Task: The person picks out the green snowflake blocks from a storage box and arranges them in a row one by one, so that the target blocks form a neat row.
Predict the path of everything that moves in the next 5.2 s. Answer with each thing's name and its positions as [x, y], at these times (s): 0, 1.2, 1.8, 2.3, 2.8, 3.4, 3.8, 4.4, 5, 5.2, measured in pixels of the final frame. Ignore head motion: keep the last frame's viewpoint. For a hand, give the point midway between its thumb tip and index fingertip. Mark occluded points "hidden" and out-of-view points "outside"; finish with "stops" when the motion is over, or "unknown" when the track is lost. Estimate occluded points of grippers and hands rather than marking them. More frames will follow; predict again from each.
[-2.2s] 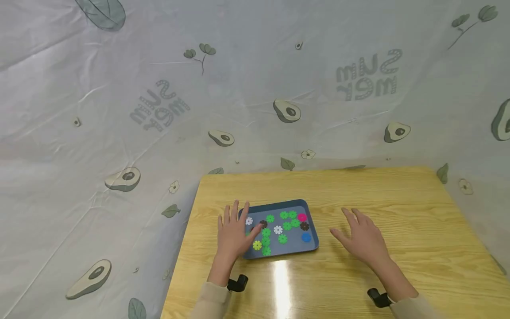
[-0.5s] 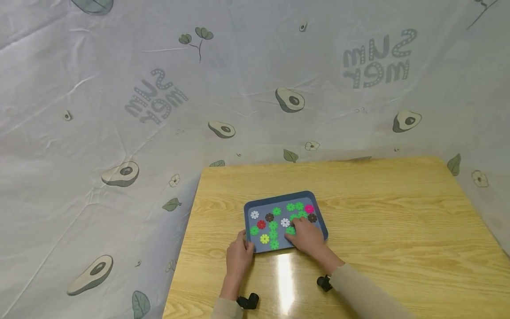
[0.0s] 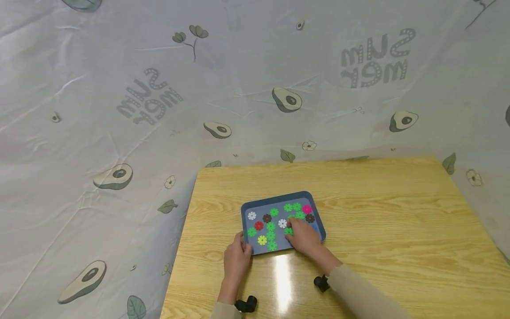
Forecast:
green snowflake block: [288, 231] [323, 198] [322, 201] stops
green snowflake block: [271, 227] [271, 227] [271, 227] [271, 227] [271, 227] [270, 226] [270, 226] [272, 213] [323, 192] [331, 195]
right hand: [291, 232] [327, 197] [325, 200] [312, 198] [279, 222] [274, 228] [274, 226] [277, 213] [327, 191] [336, 195]

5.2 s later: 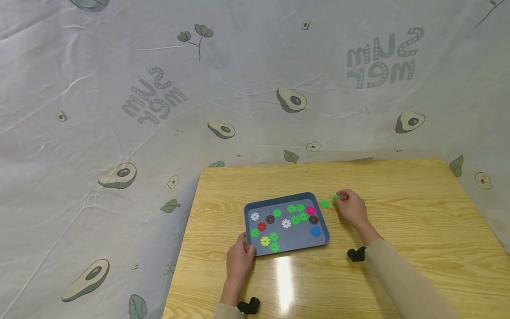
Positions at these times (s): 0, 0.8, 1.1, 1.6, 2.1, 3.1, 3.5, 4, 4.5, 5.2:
green snowflake block: [273, 237] [273, 237] [273, 237] [273, 237] [274, 235] [278, 228] [298, 204] [339, 196] [345, 202] [343, 204]
right hand: [340, 196] [338, 200] [327, 198] [282, 225] [274, 234] [278, 229] [301, 204] [344, 193] [349, 200] [347, 201]

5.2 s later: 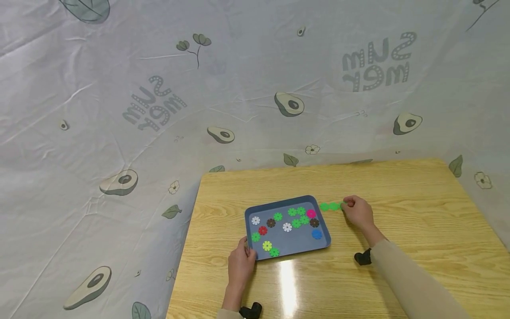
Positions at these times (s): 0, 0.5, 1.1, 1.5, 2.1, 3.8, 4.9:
green snowflake block: [274, 253] [274, 253] [274, 253] [274, 249] [273, 248] [353, 203] hidden
right hand: [347, 203] [317, 201] [276, 246] [276, 250] [277, 248] [358, 202] [328, 200]

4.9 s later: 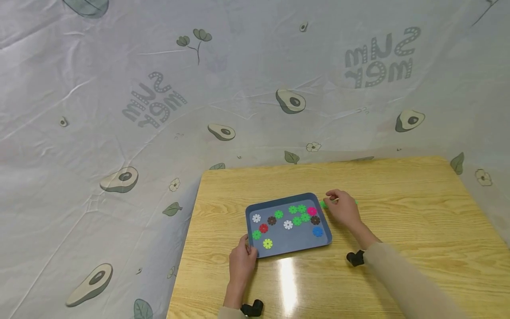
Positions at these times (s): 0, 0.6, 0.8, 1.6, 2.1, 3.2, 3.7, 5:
green snowflake block: [257, 235] [257, 235] [257, 235] [257, 234] [263, 217] [353, 195] [363, 200] [364, 204]
right hand: [330, 198] [270, 226] [262, 231] [262, 234] [267, 218] [358, 192] [368, 199] [321, 199]

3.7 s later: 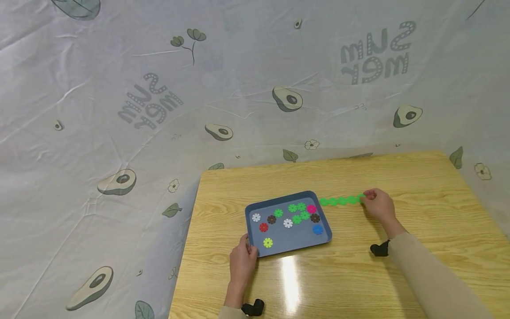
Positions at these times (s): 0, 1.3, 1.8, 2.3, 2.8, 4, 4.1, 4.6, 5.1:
green snowflake block: [278, 213] [278, 213] [278, 213] [278, 213] [278, 213] [341, 193] [348, 192] [373, 195] [373, 198]
right hand: [367, 195] [320, 197] [288, 209] [283, 213] [284, 213] [346, 190] [354, 190] [379, 192] [379, 196]

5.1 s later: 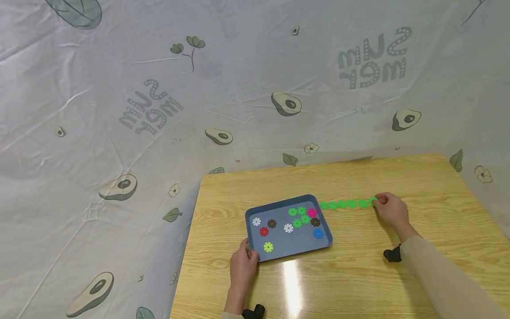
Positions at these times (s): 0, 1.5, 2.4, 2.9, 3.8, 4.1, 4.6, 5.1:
green snowflake block: [297, 223] [297, 223] [297, 222] [305, 209] [382, 198] stops
right hand: [379, 199] [306, 212] [300, 223] [311, 209] [387, 196] [389, 197] [389, 198] [364, 194]

